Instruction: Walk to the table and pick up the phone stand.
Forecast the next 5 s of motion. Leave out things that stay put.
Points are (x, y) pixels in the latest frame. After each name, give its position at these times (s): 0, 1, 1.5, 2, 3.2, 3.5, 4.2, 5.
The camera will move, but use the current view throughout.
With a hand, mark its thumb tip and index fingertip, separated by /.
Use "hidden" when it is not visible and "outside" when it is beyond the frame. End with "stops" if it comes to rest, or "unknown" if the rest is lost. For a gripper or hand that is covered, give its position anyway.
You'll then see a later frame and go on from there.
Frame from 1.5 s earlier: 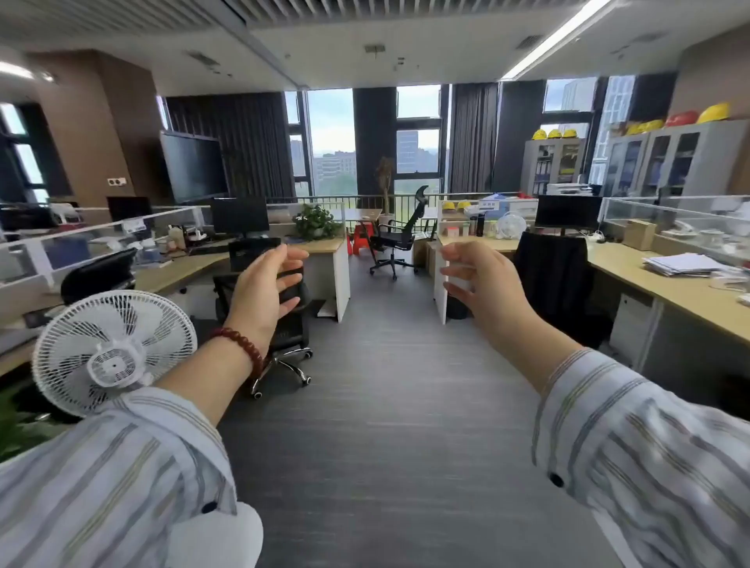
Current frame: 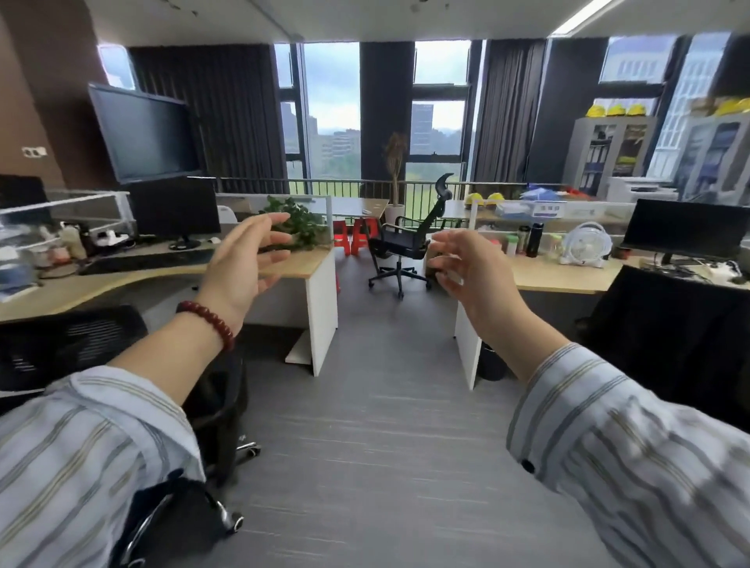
left hand: (266, 216)/(293, 213) (370, 178)/(376, 179) (358, 172)/(362, 173) (379, 173)/(383, 175) (361, 174)/(363, 175) (360, 176)/(361, 177) (361, 193)/(362, 194) (365, 206)/(364, 209)
right hand: (443, 238)/(429, 237) (416, 180)/(410, 182) (396, 175)/(389, 176) (408, 172)/(402, 173) (376, 174)/(374, 174) (372, 175)/(370, 174) (368, 191)/(367, 191) (364, 213)/(368, 212)

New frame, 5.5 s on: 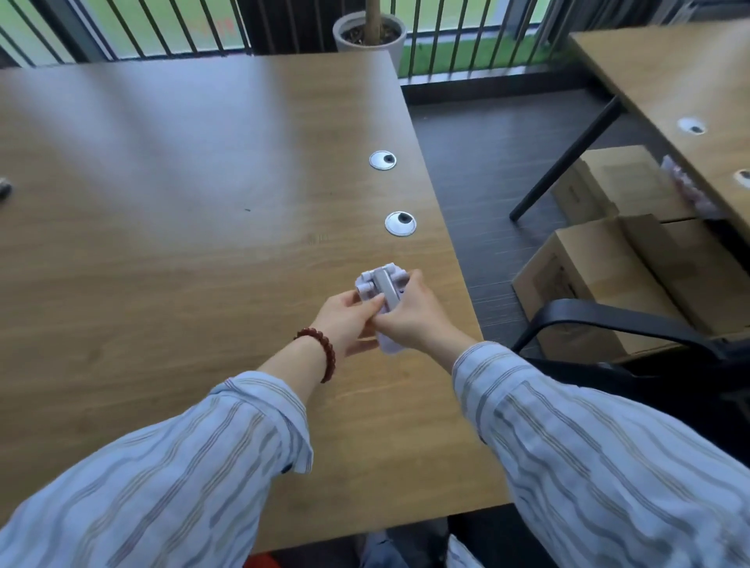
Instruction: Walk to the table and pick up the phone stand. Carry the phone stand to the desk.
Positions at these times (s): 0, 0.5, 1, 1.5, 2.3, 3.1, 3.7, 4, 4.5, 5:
white folding phone stand: (383, 295) (545, 242) hidden hidden hidden hidden hidden hidden hidden hidden
left hand: (385, 297)/(390, 296) (544, 209)/(546, 220) unknown
right hand: (370, 308)/(391, 287) (533, 239)/(543, 221) unknown

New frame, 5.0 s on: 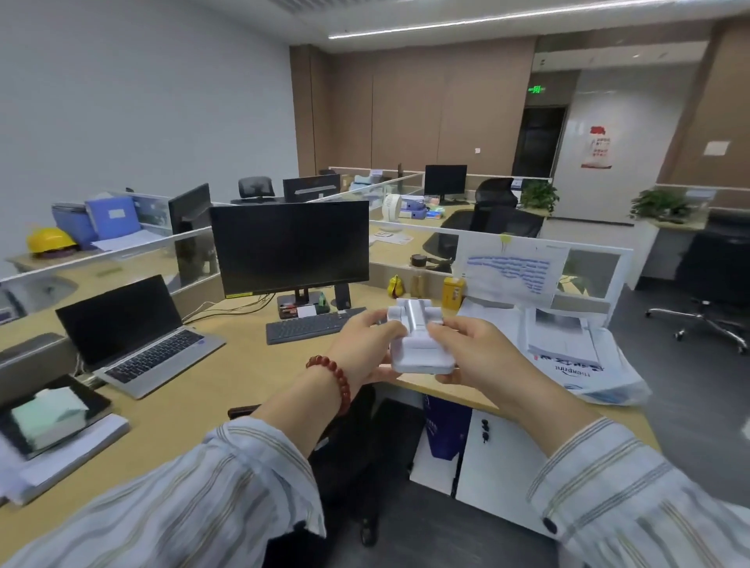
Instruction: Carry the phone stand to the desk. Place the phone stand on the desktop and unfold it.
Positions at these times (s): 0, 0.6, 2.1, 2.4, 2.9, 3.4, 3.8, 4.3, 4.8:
white folding phone stand: (418, 336) (378, 276) (381, 284) (381, 297) stops
left hand: (405, 326)/(404, 312) (371, 272)/(366, 267) (377, 284)/(375, 279) (376, 298)/(376, 293) (376, 304)/(376, 300) (374, 303)/(369, 298) (384, 310)/(368, 289) stops
right hand: (427, 319)/(427, 318) (384, 265)/(379, 266) (384, 281)/(382, 280) (384, 294)/(383, 295) (383, 301)/(383, 300) (382, 301)/(384, 297) (383, 310)/(374, 294) (383, 303)/(375, 296) (379, 297)/(375, 293)

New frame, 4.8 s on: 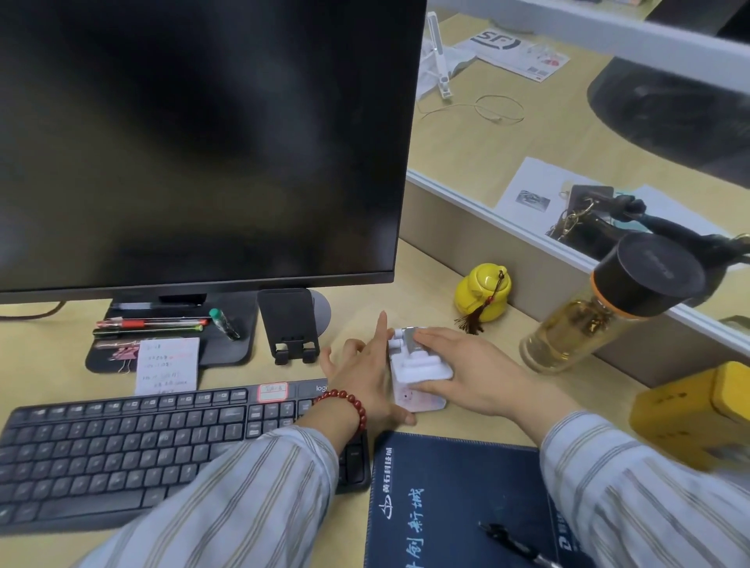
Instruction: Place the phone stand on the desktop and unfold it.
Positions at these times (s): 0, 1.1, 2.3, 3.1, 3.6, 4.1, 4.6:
white folding phone stand: (417, 369) (419, 358) (422, 349) (421, 356) (423, 377) (419, 352) (422, 378)
left hand: (422, 415)/(381, 305) (427, 401)/(382, 302) (425, 405)/(408, 336) (425, 403)/(410, 337) (421, 388)/(405, 326) (424, 405)/(408, 334) (421, 394)/(404, 327)
right hand: (411, 380)/(408, 329) (421, 320)/(415, 331) (426, 320)/(426, 331) (425, 339)/(416, 340) (430, 380)/(418, 377) (424, 325)/(417, 324) (428, 379)/(419, 373)

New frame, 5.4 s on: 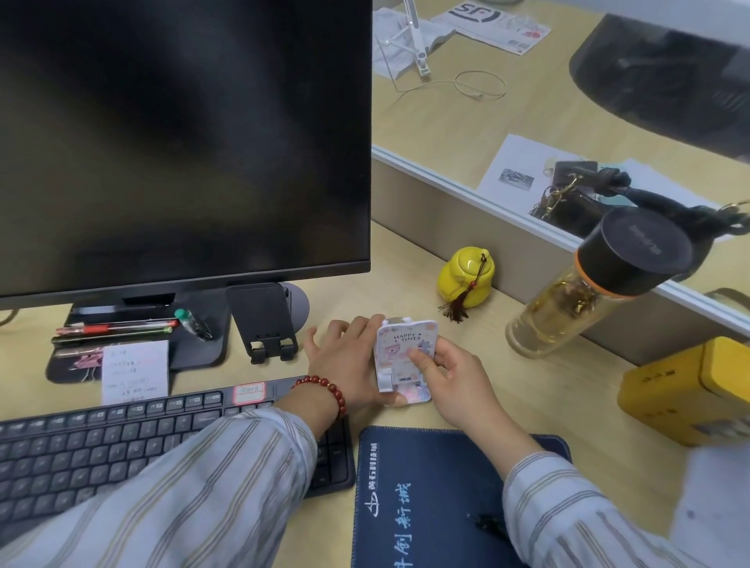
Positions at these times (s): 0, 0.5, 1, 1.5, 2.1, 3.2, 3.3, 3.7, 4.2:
white folding phone stand: (404, 360) (404, 353) (403, 346) (403, 345) (397, 335) stops
left hand: (410, 397)/(388, 314) (411, 390)/(390, 324) (411, 396)/(393, 324) (409, 411)/(393, 323) (414, 397)/(387, 324) (406, 399)/(400, 324) stops
right hand: (406, 349)/(401, 344) (407, 342)/(401, 347) (414, 322)/(400, 336) (412, 406)/(419, 302) (413, 390)/(392, 321) (407, 394)/(405, 315) (406, 394)/(407, 316) (409, 392)/(396, 325) (409, 391)/(396, 321)

